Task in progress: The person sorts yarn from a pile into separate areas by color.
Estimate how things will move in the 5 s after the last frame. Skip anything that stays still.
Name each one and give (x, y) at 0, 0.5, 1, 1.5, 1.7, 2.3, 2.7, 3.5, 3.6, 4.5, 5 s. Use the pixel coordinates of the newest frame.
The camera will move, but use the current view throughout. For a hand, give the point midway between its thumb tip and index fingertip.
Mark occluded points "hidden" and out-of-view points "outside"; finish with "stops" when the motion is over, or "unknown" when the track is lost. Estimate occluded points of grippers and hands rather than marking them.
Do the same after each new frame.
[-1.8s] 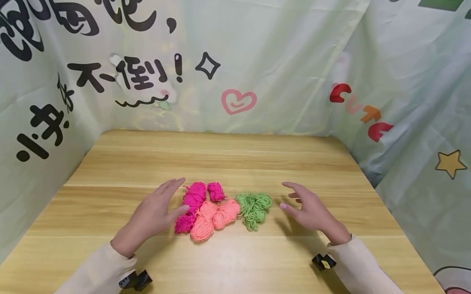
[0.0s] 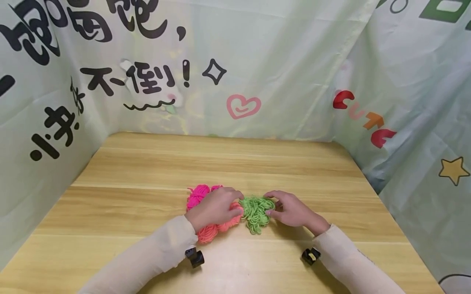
loose green yarn bundle: (264, 205) (266, 205) (267, 206) (268, 207) (268, 207) (268, 206) (269, 204) (272, 199) (272, 198) (279, 190) (283, 187)
left hand: (248, 207) (255, 212) (257, 215) (256, 215) (255, 214) (254, 212) (254, 212) (254, 212) (253, 212) (252, 208) (252, 203)
right hand: (268, 206) (267, 207) (267, 208) (268, 207) (269, 208) (270, 208) (270, 206) (274, 201) (275, 199) (283, 190) (288, 185)

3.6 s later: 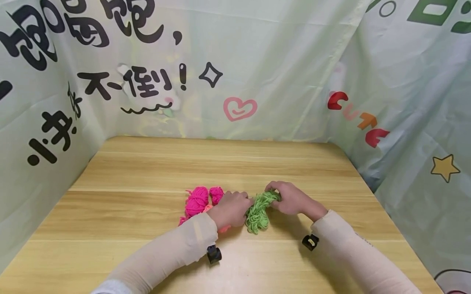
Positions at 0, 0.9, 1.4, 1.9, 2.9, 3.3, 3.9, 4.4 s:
small green yarn ball: (249, 208) (248, 206) (244, 202) (245, 199) (245, 189) (244, 184) stops
loose green yarn bundle: (269, 198) (276, 190) (280, 187) (283, 186) (275, 195) (272, 198) (270, 198) (276, 188)
left hand: (251, 212) (250, 209) (250, 204) (251, 201) (255, 191) (254, 186) (254, 179) (255, 182)
right hand: (272, 200) (280, 190) (285, 185) (289, 184) (276, 195) (271, 200) (274, 202) (279, 190)

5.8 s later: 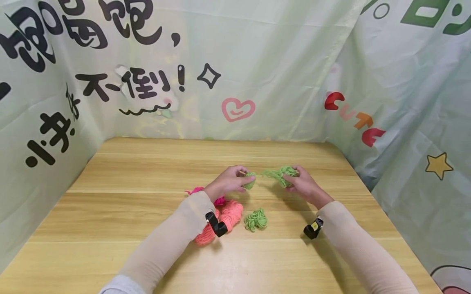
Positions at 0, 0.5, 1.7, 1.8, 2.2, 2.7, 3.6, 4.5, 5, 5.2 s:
small green yarn ball: (249, 180) (253, 180) (259, 178) (260, 178) (262, 177) (264, 176) (266, 175) (268, 175) (271, 174) (273, 175)
loose green yarn bundle: (286, 175) (291, 173) (297, 168) (298, 168) (298, 167) (299, 167) (302, 166) (305, 165) (300, 164) (299, 166)
left hand: (257, 177) (262, 175) (264, 170) (264, 170) (267, 168) (270, 167) (272, 166) (273, 167) stops
right hand: (289, 173) (294, 170) (301, 165) (302, 165) (304, 165) (305, 165) (313, 163) (317, 160) (311, 161) (310, 164)

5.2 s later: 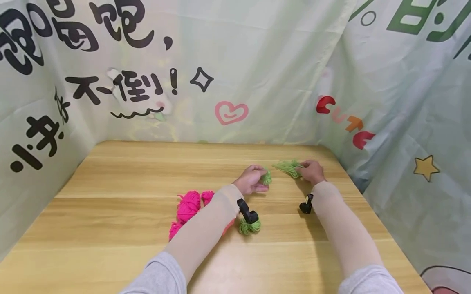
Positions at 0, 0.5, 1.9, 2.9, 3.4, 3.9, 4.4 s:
small green yarn ball: (266, 177) (276, 173) (288, 167) (284, 169) stops
left hand: (270, 170) (274, 171) (289, 163) (279, 153) (261, 153) (240, 161) (210, 171)
right hand: (303, 167) (303, 167) (309, 164) (304, 153) (297, 157) (286, 166) (273, 180)

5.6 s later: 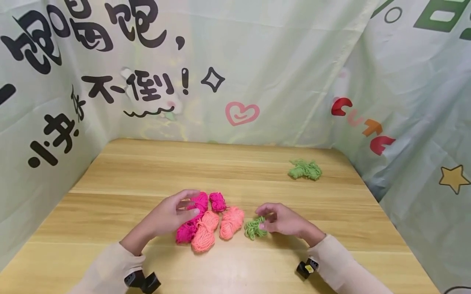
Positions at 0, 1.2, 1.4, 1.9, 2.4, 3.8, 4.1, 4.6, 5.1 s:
coiled green yarn bundle: (256, 228) (256, 223) (257, 219) (258, 211) (257, 203) (262, 180) (264, 178) (269, 174) (275, 172)
left hand: (204, 203) (197, 217) (195, 218) (201, 223) (202, 225) stops
right hand: (261, 221) (259, 224) (260, 219) (260, 211) (260, 203) (268, 177) (269, 176) (277, 171) (283, 168)

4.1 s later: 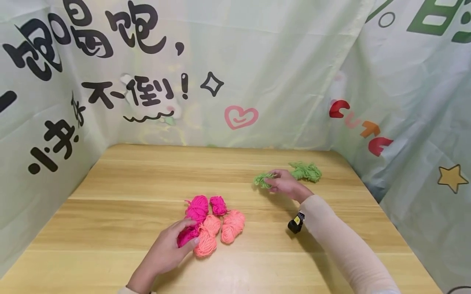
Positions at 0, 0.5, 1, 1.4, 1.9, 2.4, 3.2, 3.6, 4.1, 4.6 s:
coiled green yarn bundle: (264, 180) (270, 176) (275, 174) (280, 171) (284, 172) (286, 174) (289, 173) (293, 172) stops
right hand: (269, 178) (277, 173) (282, 170) (288, 168) (291, 168) (292, 170) (297, 172) (302, 171) (304, 169) (307, 163)

